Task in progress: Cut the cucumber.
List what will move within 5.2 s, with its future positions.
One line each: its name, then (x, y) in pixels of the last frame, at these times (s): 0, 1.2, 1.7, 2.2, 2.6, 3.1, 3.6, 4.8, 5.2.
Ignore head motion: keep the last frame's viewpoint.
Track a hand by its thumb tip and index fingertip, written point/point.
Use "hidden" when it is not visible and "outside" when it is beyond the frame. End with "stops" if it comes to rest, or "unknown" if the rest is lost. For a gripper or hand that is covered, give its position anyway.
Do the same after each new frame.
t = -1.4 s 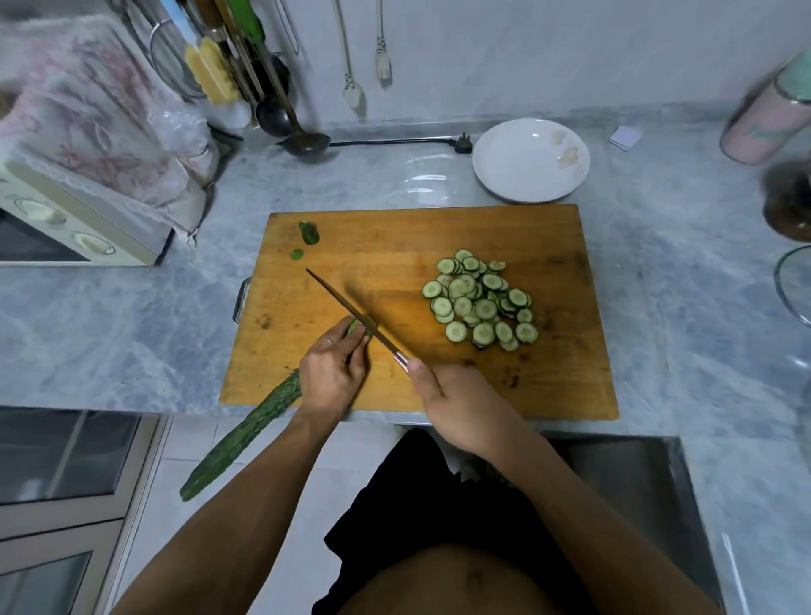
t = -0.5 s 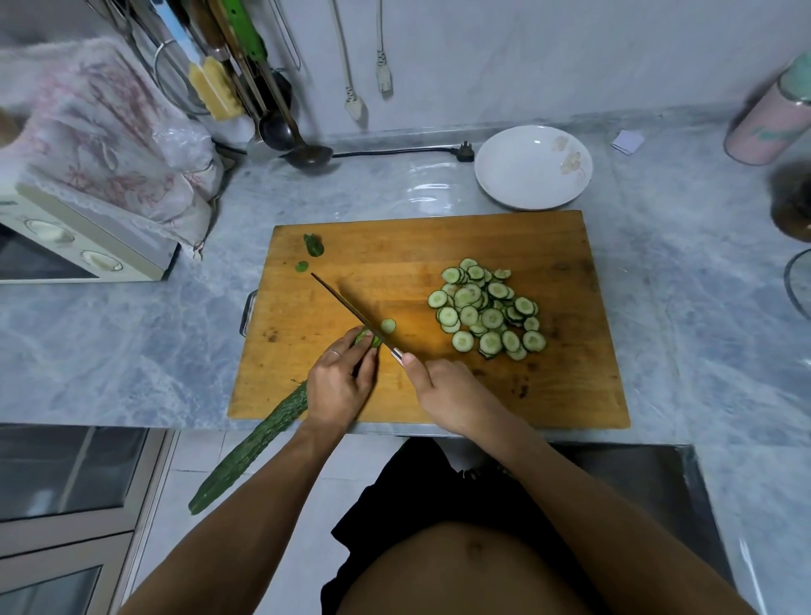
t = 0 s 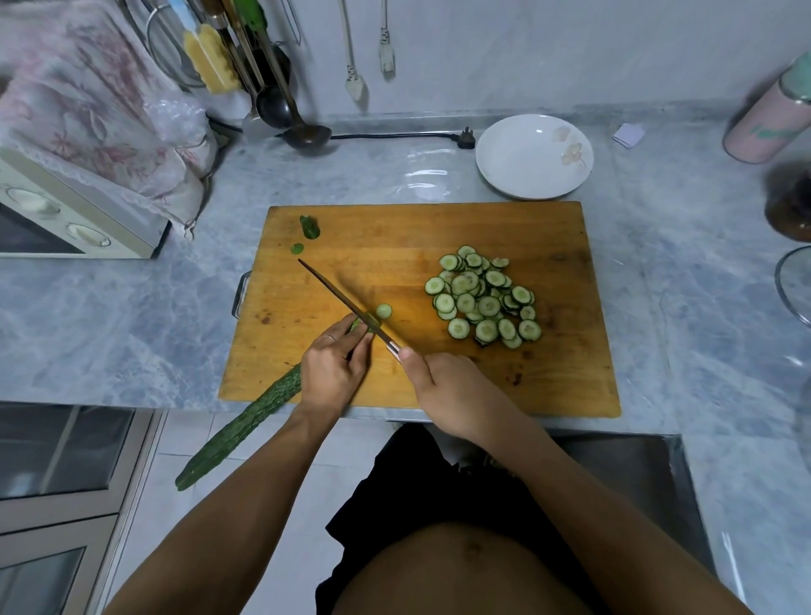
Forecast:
kitchen knife: (355, 311) (354, 314) (346, 306) (352, 317) (349, 314) (341, 303) (385, 297) (431, 277) (456, 272)
left hand: (364, 336)/(364, 327) (363, 342)/(366, 333) (361, 344)/(364, 334) (361, 339)/(364, 329) (360, 341)/(363, 329) (361, 338)/(362, 334) (343, 321)/(346, 309) (370, 309)/(376, 298) (404, 308)/(415, 287)
right hand: (400, 346)/(427, 398) (401, 349)/(432, 402) (386, 333)/(404, 385) (400, 349)/(430, 397) (395, 344)/(428, 394) (380, 334)/(402, 383) (435, 337)/(468, 365) (468, 328)/(480, 371) (486, 322)/(489, 372)

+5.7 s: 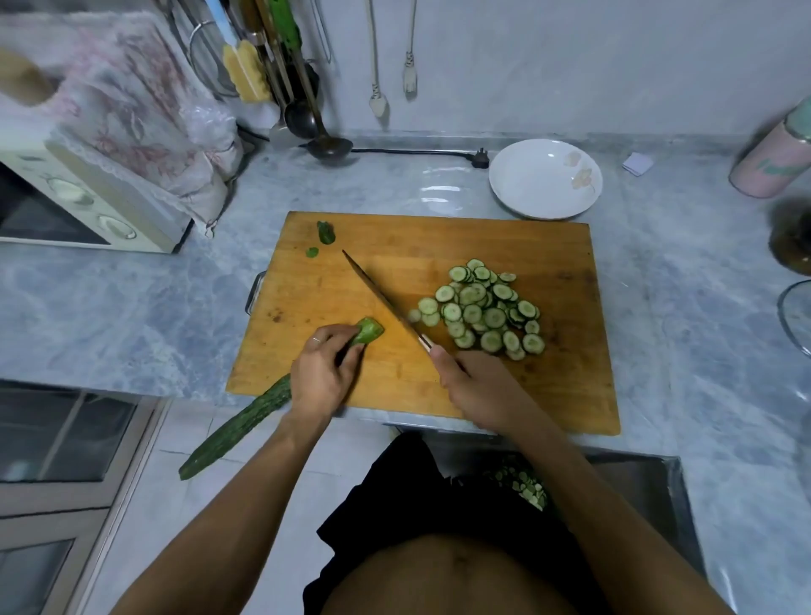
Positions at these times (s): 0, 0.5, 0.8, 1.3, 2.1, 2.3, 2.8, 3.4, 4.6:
kitchen knife: (390, 304) (360, 326) (358, 323) (350, 313) (359, 311) (354, 316) (342, 307) stops
right hand: (433, 340)/(447, 386) (407, 362)/(439, 403) (406, 361)/(436, 404) (394, 346)/(421, 394) (401, 341)/(428, 389) (401, 350)/(428, 398) (387, 341)/(414, 389) (392, 331)/(418, 378) (386, 332)/(406, 382)

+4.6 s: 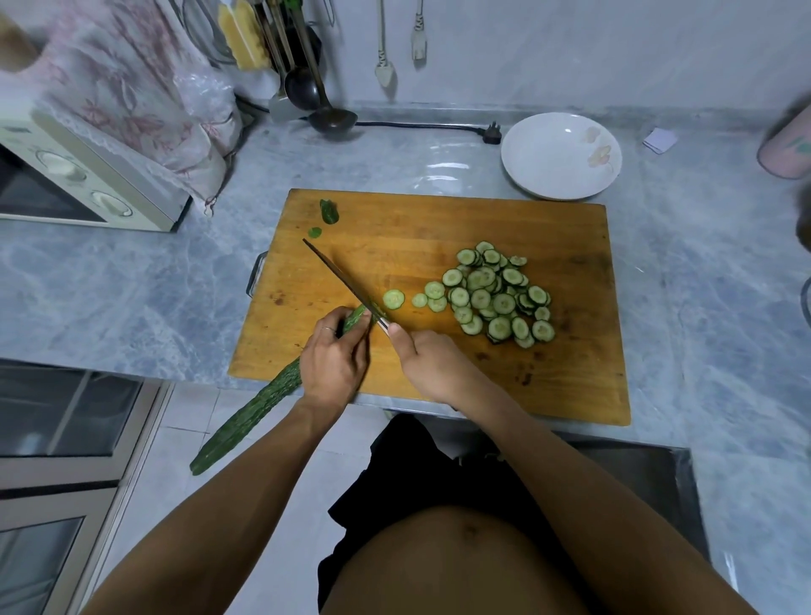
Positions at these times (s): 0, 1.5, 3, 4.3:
right hand: (392, 319)/(412, 370) (384, 324)/(407, 373) (378, 323)/(395, 368) (380, 322)/(395, 369)

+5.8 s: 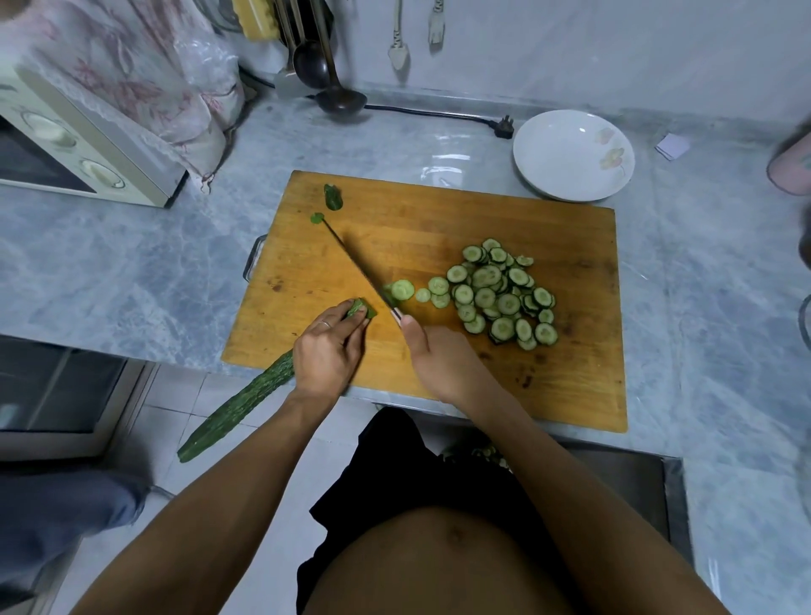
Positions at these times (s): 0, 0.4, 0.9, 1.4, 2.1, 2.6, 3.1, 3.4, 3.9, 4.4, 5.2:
kitchen knife: (365, 274) (371, 276) (355, 292) (361, 288) (353, 273) (372, 267) (351, 294) (351, 291) (348, 284) (366, 275) (350, 296)
right hand: (402, 312)/(421, 365) (413, 318)/(430, 370) (403, 337)/(430, 387) (405, 332)/(430, 383) (391, 312)/(405, 365) (412, 306)/(428, 362) (397, 339)/(422, 388) (397, 340)/(420, 387) (391, 327)/(412, 379) (402, 314)/(422, 364) (400, 339)/(416, 388)

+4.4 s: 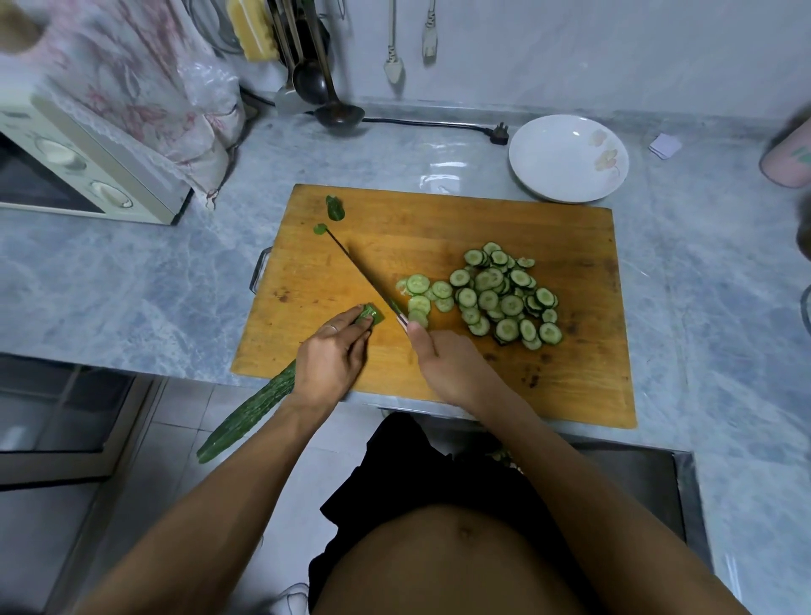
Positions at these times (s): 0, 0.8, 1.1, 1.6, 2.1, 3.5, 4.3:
kitchen knife: (371, 281) (357, 302) (358, 299) (363, 285) (360, 301) (381, 280) (358, 299)
right hand: (408, 317)/(430, 366) (407, 342)/(425, 390) (406, 339)/(428, 389) (399, 320)/(414, 372) (410, 340)/(431, 392) (424, 317)/(434, 371) (404, 335)/(427, 389)

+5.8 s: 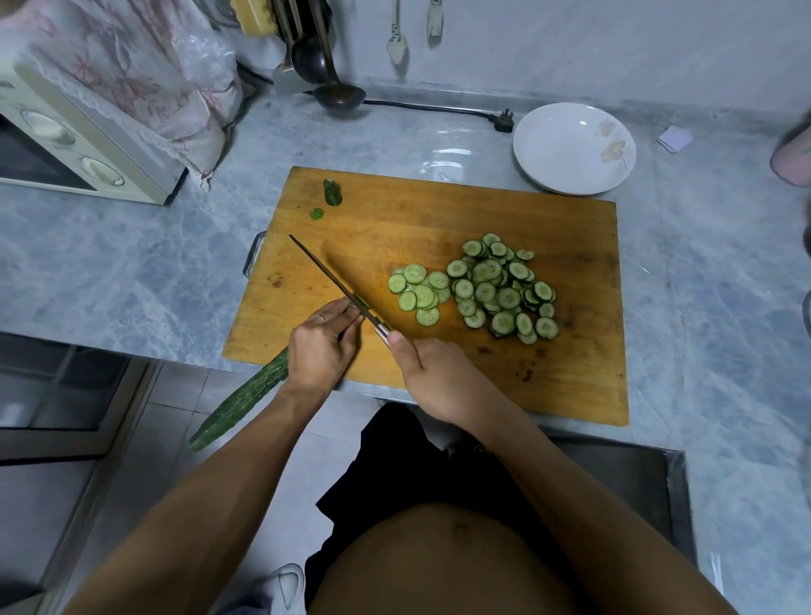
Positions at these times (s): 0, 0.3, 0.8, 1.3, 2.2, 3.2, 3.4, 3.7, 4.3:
kitchen knife: (343, 289) (341, 282) (381, 268) (395, 308) (408, 274) (346, 303) (345, 297) (336, 288) (342, 297)
left hand: (354, 322)/(359, 318) (353, 321)/(360, 315) (339, 304)/(349, 288) (430, 305)/(452, 294) (333, 314)/(341, 304) (351, 325)/(352, 315) stops
right hand: (392, 328)/(417, 380) (383, 321)/(397, 370) (429, 318)/(458, 356) (439, 352)/(477, 357) (448, 326)/(468, 373) (398, 340)/(422, 389) (392, 336)/(418, 385) (379, 329)/(397, 374) (389, 340)/(418, 388)

